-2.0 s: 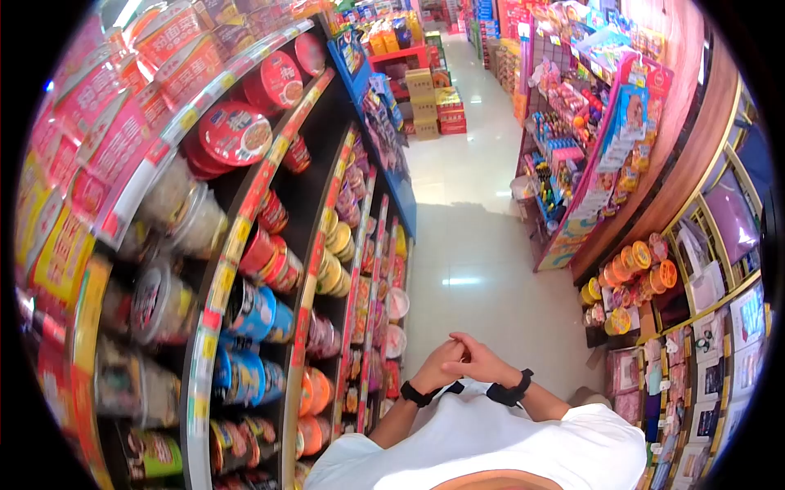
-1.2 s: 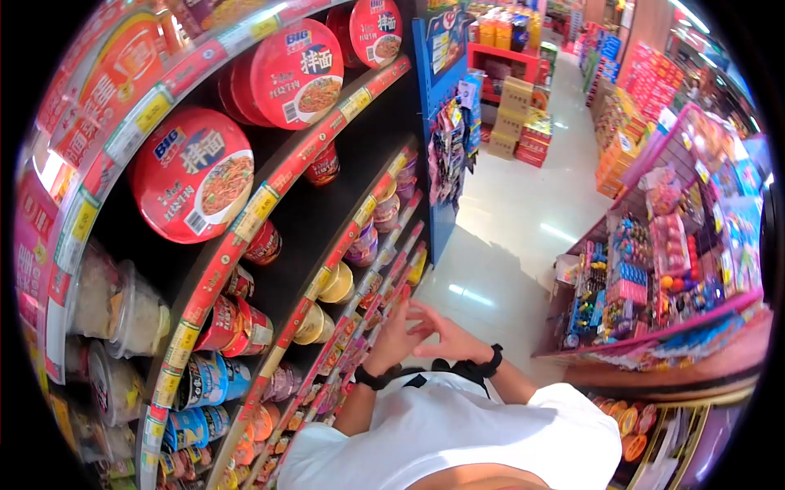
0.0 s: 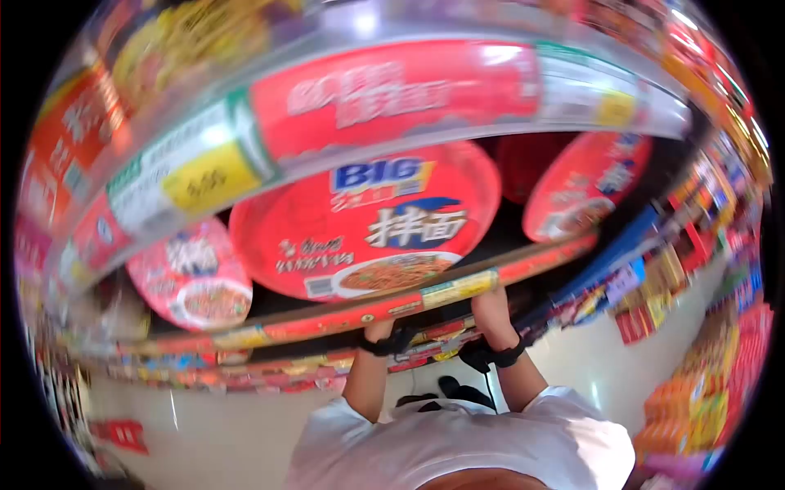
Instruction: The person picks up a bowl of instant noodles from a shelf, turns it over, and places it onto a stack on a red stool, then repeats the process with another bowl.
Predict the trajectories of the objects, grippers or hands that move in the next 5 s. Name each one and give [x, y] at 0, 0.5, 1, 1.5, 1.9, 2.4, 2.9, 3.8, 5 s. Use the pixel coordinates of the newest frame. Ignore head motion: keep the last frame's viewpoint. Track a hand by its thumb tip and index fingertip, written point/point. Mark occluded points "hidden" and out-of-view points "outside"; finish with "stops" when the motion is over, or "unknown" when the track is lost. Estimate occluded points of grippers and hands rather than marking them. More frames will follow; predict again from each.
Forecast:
red instant noodle bowl: hidden hidden [333, 431] outside outside outside outside hidden [86, 443]
left hand: [408, 279]/[401, 265] [408, 281]/[400, 266] [362, 453]/[307, 438] outside outside outside outside outside [91, 449]/[93, 451]
right hand: [460, 277]/[460, 264] [434, 261]/[436, 245] [382, 440]/[369, 407] outside outside outside outside [115, 480]/[114, 476] [89, 437]/[90, 434]

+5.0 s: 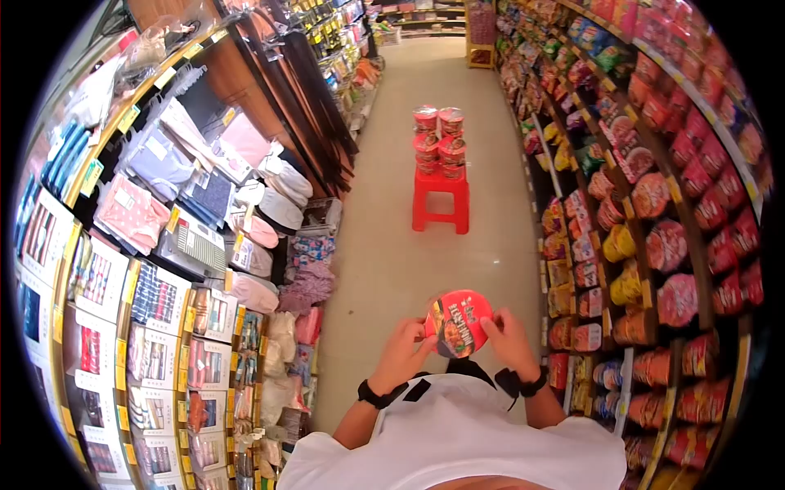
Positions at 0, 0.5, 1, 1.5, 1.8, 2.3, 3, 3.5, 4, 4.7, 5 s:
red instant noodle bowl: [459, 323] [418, 213] [387, 124] [415, 110] [422, 122] [427, 124] [426, 126] [426, 126] hidden hidden hidden
left hand: [435, 336]/[427, 331] [409, 246]/[402, 247] [384, 143]/[377, 146] [403, 121]/[400, 126] [410, 135]/[409, 139] [413, 138]/[416, 140] [413, 153]/[415, 156] [409, 237]/[415, 243] [452, 308]/[457, 315] [416, 479]/[409, 480] outside
right hand: [484, 317]/[493, 322] [437, 221]/[452, 222] [408, 146]/[421, 149] [425, 130]/[435, 134] [433, 140]/[440, 139] [435, 143]/[444, 143] [426, 182]/[433, 188] [400, 221]/[416, 232] [443, 298]/[454, 318] [429, 468]/[434, 471] outside

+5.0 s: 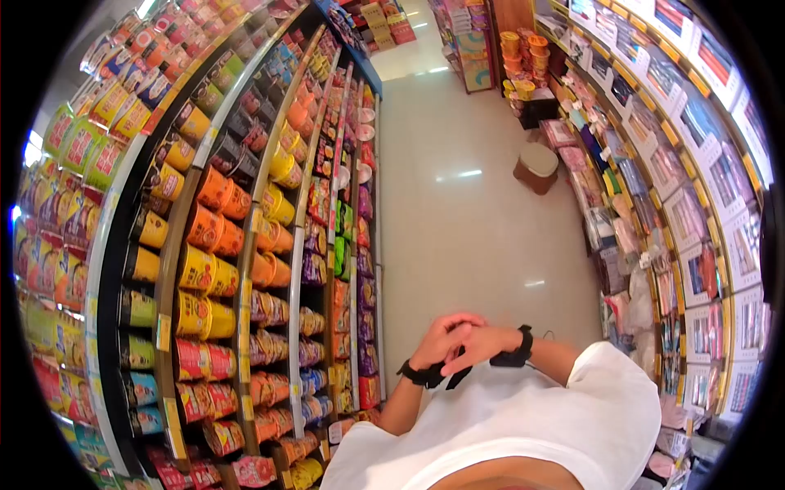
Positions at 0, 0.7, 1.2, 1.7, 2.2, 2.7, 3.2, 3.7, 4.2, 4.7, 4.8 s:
left hand: [469, 323]/[480, 317] [391, 139]/[408, 155] [379, 89]/[392, 103] [366, 73]/[369, 81] [357, 52]/[356, 58] [360, 36]/[359, 37] [334, 30]/[341, 34] [318, 21]/[318, 23] [304, 35]/[302, 37] [311, 24]/[301, 25] [314, 24]/[305, 24]
right hand: [446, 369]/[449, 363] [361, 157]/[380, 162] [367, 105]/[376, 107] [348, 69]/[357, 77] [336, 37]/[339, 49] [354, 13]/[346, 18] [338, 18]/[333, 22] [317, 17]/[314, 21] [304, 27]/[301, 28] stops

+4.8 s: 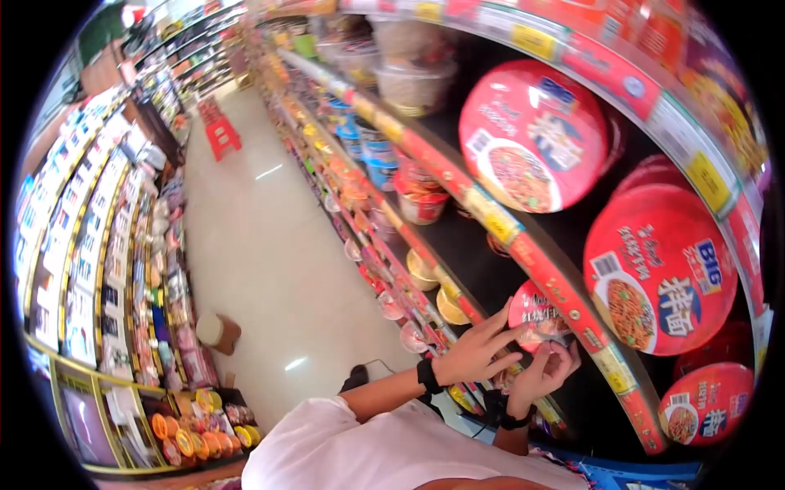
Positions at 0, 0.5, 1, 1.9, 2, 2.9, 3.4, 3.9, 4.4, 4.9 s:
red instant noodle bowl: [540, 316] [341, 269] [209, 239] [185, 197] [186, 188] [199, 127] [200, 123] [202, 100] stops
left hand: [514, 354]/[526, 320] [320, 298]/[317, 287] [208, 261]/[202, 257] [187, 208]/[184, 209] [187, 199]/[185, 199] [198, 135]/[196, 136] [200, 130]/[199, 133] [202, 108]/[200, 109] stops
right hand: [549, 342]/[551, 342] [357, 296]/[357, 297] [224, 247]/[225, 245] [197, 194]/[199, 188] [198, 185]/[200, 180] [207, 124]/[209, 122] [205, 122]/[207, 121] [206, 97]/[208, 97] stops

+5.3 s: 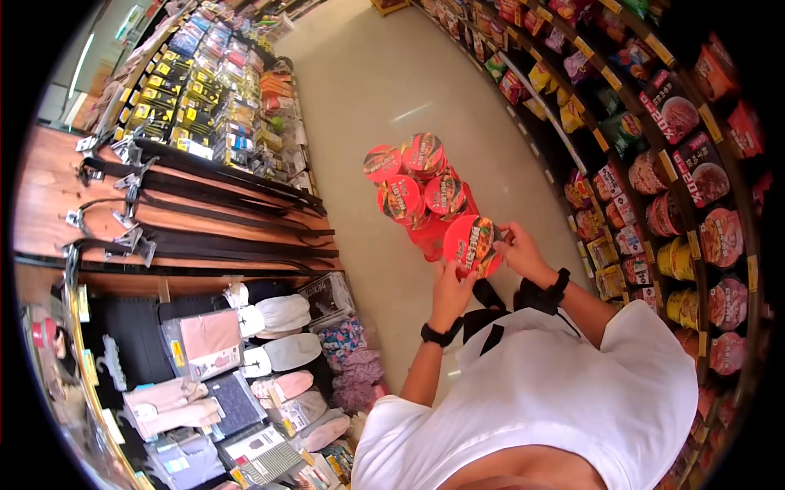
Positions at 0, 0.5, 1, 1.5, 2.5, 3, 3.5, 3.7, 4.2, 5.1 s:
red instant noodle bowl: [473, 246] [450, 205] [441, 190] [442, 189] hidden hidden hidden hidden hidden hidden
left hand: [474, 272]/[463, 266] [450, 224]/[439, 217] [442, 209]/[430, 200] [439, 218]/[432, 201] [509, 431]/[516, 434] [519, 489]/outside outside outside outside outside
right hand: [496, 243]/[499, 230] [468, 202]/[469, 191] [460, 192]/[461, 181] [464, 214]/[476, 204] [517, 426]/[524, 423] [527, 488]/[530, 487] outside outside outside outside

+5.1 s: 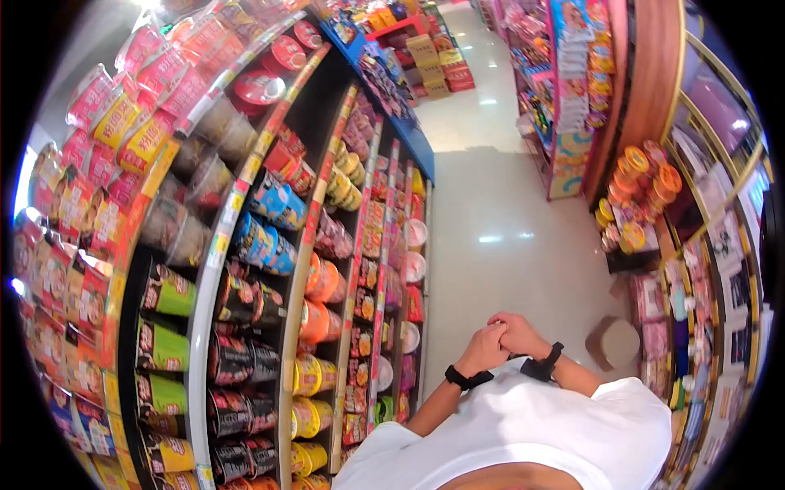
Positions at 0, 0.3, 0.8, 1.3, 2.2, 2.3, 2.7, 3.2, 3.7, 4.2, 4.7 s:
red instant noodle bowl: hidden [292, 142] [292, 142] [292, 142] [302, 126] [303, 124] [308, 116] [329, 197] [459, 428] outside hidden
left hand: [506, 339]/[506, 330] [475, 271]/[473, 263] [437, 204]/[436, 199] [393, 164]/[390, 159] [305, 152]/[300, 156] [308, 143]/[302, 147] [330, 114]/[302, 127] [367, 177]/[344, 222] [474, 384]/[497, 436] outside unknown
right hand: [497, 331]/[490, 319] [467, 267]/[458, 260] [432, 204]/[428, 202] [386, 167]/[381, 165] [296, 136]/[292, 138] [300, 132]/[296, 134] [328, 111]/[322, 115] [342, 182]/[324, 194] [451, 393]/[419, 415] outside unknown

